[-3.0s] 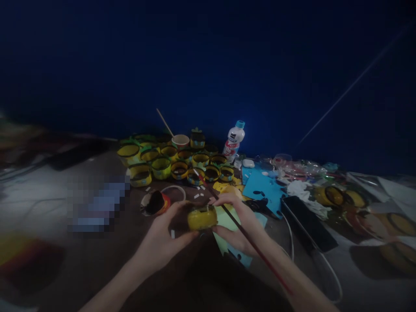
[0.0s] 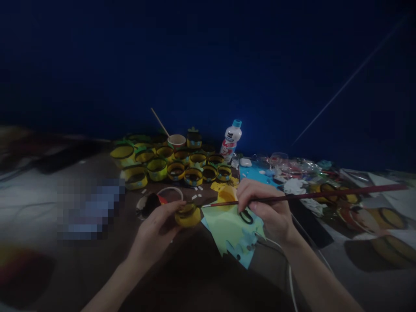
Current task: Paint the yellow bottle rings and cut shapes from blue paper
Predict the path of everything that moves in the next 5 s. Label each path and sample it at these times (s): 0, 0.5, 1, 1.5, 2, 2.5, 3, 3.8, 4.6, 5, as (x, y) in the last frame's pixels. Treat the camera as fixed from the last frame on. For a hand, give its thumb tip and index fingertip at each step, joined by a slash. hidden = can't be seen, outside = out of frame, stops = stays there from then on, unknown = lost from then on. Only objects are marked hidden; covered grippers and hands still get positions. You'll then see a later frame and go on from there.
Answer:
yellow plastic bottle ring: (188, 216) (187, 215) (190, 207) (205, 175) (204, 177) (200, 178) (199, 175) (200, 182) (201, 179) (202, 178)
long red paintbrush: (276, 198) (277, 201) (279, 185) (296, 178) (294, 179) (297, 179) (297, 177) (292, 176) (295, 181) (295, 180)
left hand: (178, 221)/(182, 205) (178, 220)/(182, 205) (182, 216)/(178, 198) (198, 185)/(199, 165) (198, 188)/(196, 166) (198, 186)/(193, 165) (191, 182)/(190, 161) (197, 189)/(198, 169) (197, 175)/(197, 161) (198, 176)/(198, 163)
right hand: (249, 203)/(241, 216) (247, 208)/(238, 221) (267, 182)/(257, 179) (274, 175)/(267, 174) (280, 176)/(274, 175) (281, 175)/(276, 174) (273, 173)/(268, 172) (272, 172)/(267, 169) (278, 174)/(267, 179) (279, 172)/(267, 174)

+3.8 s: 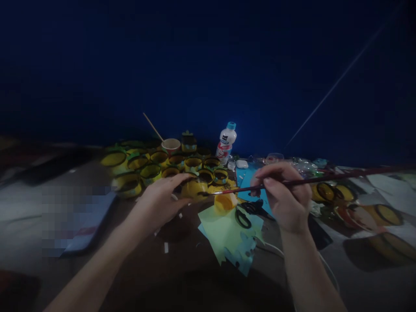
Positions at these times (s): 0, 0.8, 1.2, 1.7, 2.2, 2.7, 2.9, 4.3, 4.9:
yellow plastic bottle ring: (194, 190) (195, 187) (196, 186) (193, 186) (192, 179) (188, 177) (188, 177) (200, 187) (202, 198)
long red paintbrush: (286, 184) (290, 189) (289, 189) (296, 197) (286, 206) (275, 209) (275, 209) (289, 200) (298, 196)
left hand: (191, 197)/(192, 176) (189, 183)/(190, 168) (191, 185)/(191, 170) (188, 181)/(187, 168) (183, 177)/(188, 171) (181, 170)/(182, 170) (180, 170)/(182, 169) (194, 181)/(200, 185) (195, 187)/(203, 195)
right hand: (266, 179)/(261, 177) (272, 181)/(261, 187) (273, 180)/(260, 183) (275, 187)/(263, 192) (258, 197)/(244, 190) (256, 207)/(241, 202) (257, 209)/(241, 205) (265, 199)/(249, 201) (279, 199)/(266, 201)

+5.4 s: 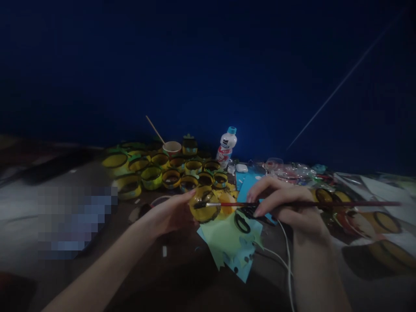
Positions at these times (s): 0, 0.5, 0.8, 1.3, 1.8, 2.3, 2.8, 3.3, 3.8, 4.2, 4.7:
yellow plastic bottle ring: (205, 205) (204, 209) (203, 209) (203, 209) (202, 210) (203, 207) (202, 205) (201, 216) stops
long red paintbrush: (291, 205) (295, 197) (292, 199) (293, 193) (286, 197) (296, 188) (297, 188) (290, 189) (275, 191) (272, 215) (282, 215)
red cup of dark paint: (142, 211) (142, 211) (142, 211) (142, 211) (142, 211) (142, 211) (142, 211) (142, 211) (169, 210) (191, 208) (209, 204)
left hand: (198, 191)/(207, 198) (197, 195)/(207, 201) (198, 193)/(207, 200) (198, 196)/(206, 202) (198, 195)/(206, 200) (198, 197)/(199, 195) (199, 211)/(207, 200) (178, 237)/(176, 214) unknown
right hand: (268, 207)/(261, 214) (281, 202)/(268, 205) (286, 205)/(273, 210) (282, 199)/(269, 203) (283, 203)/(271, 212) (277, 190)/(268, 195) (277, 189)/(268, 191) (269, 189)/(261, 193) (247, 194)/(239, 197) (225, 208)/(215, 209) (229, 203)/(220, 204)

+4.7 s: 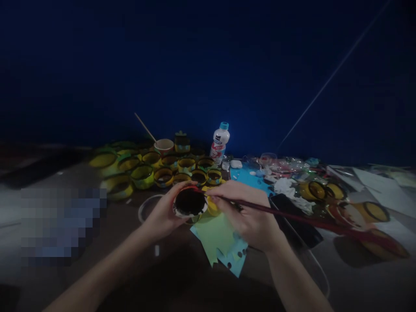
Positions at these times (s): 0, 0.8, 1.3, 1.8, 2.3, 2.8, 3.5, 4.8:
long red paintbrush: (266, 210) (271, 204) (267, 199) (268, 204) (267, 216) (265, 205) (263, 195) (238, 171)
red cup of dark paint: (190, 202) (188, 201) (185, 200) (181, 199) (178, 201) (180, 196) (177, 199) hidden
left hand: (196, 211)/(194, 184) (190, 204)/(193, 184) (188, 200)/(184, 182) (188, 203)/(180, 185) (184, 207)/(180, 188) (183, 198)/(179, 178) (186, 207)/(181, 183) unknown
right hand: (214, 200)/(205, 202) (216, 198)/(211, 203) (212, 194)/(209, 202) (217, 195)/(212, 201) (208, 204)/(204, 211) (214, 194)/(208, 199) (212, 193)/(206, 200) (230, 167)/(226, 171)

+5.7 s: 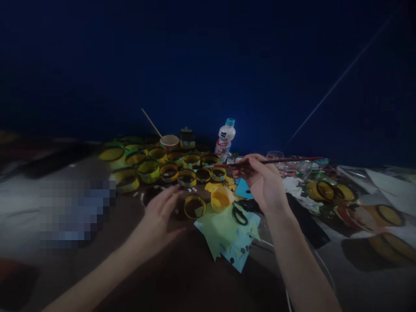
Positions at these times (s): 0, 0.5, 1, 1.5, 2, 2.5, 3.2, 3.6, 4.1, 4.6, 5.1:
yellow plastic bottle ring: (194, 207) (199, 204) (194, 194) (194, 177) (194, 178) (193, 177) (191, 176) (196, 182) (195, 185) (190, 174) (188, 174)
long red paintbrush: (260, 162) (269, 161) (272, 160) (274, 171) (270, 171) (273, 169) (280, 162) (254, 187) (229, 196) (257, 189) (262, 176)
left hand: (182, 220)/(181, 192) (192, 219)/(208, 198) (192, 204)/(195, 185) (195, 187)/(196, 167) (196, 192)/(197, 170) (195, 189)/(193, 167) (194, 187)/(193, 166) (194, 194)/(197, 174) (201, 198)/(201, 172) (191, 183)/(187, 163) (185, 181)/(187, 161)
right hand: (249, 158)/(245, 162) (253, 157)/(249, 160) (257, 158)/(253, 161) (257, 172)/(253, 171) (255, 176)/(253, 172) (267, 169)/(265, 167) (266, 162)/(262, 160) (230, 177)/(221, 168) (215, 192)/(212, 184) (232, 175)/(226, 167) (237, 179)/(230, 178)

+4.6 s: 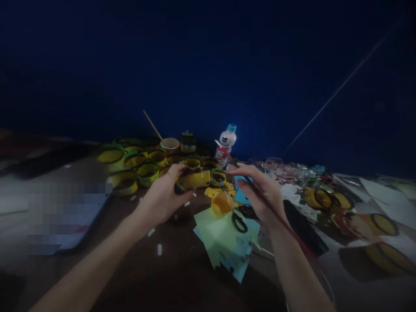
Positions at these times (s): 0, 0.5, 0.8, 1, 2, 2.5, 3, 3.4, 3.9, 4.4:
yellow plastic bottle ring: (194, 180) (193, 180) (195, 182) (198, 185) (203, 194) (199, 188) (197, 187) (201, 185) (196, 184) (198, 190)
long red paintbrush: (263, 198) (268, 185) (271, 185) (271, 185) (282, 190) (294, 189) (228, 208) (240, 208) (253, 201) (230, 210)
left hand: (194, 189)/(190, 168) (188, 187)/(190, 166) (191, 191)/(193, 167) (195, 194)/(196, 170) (197, 198)/(198, 174) (194, 193)/(196, 172) (198, 196)/(197, 171) (200, 198)/(196, 172) (195, 193)/(194, 174) (201, 200)/(199, 180)
right hand: (237, 183)/(231, 175) (243, 187)/(236, 186) (248, 188)/(240, 187) (251, 189)/(244, 189) (270, 194)/(259, 201) (289, 191)/(278, 201) (211, 201)/(208, 183) (215, 195)/(219, 180) (231, 181)/(224, 177) (214, 194)/(213, 198)

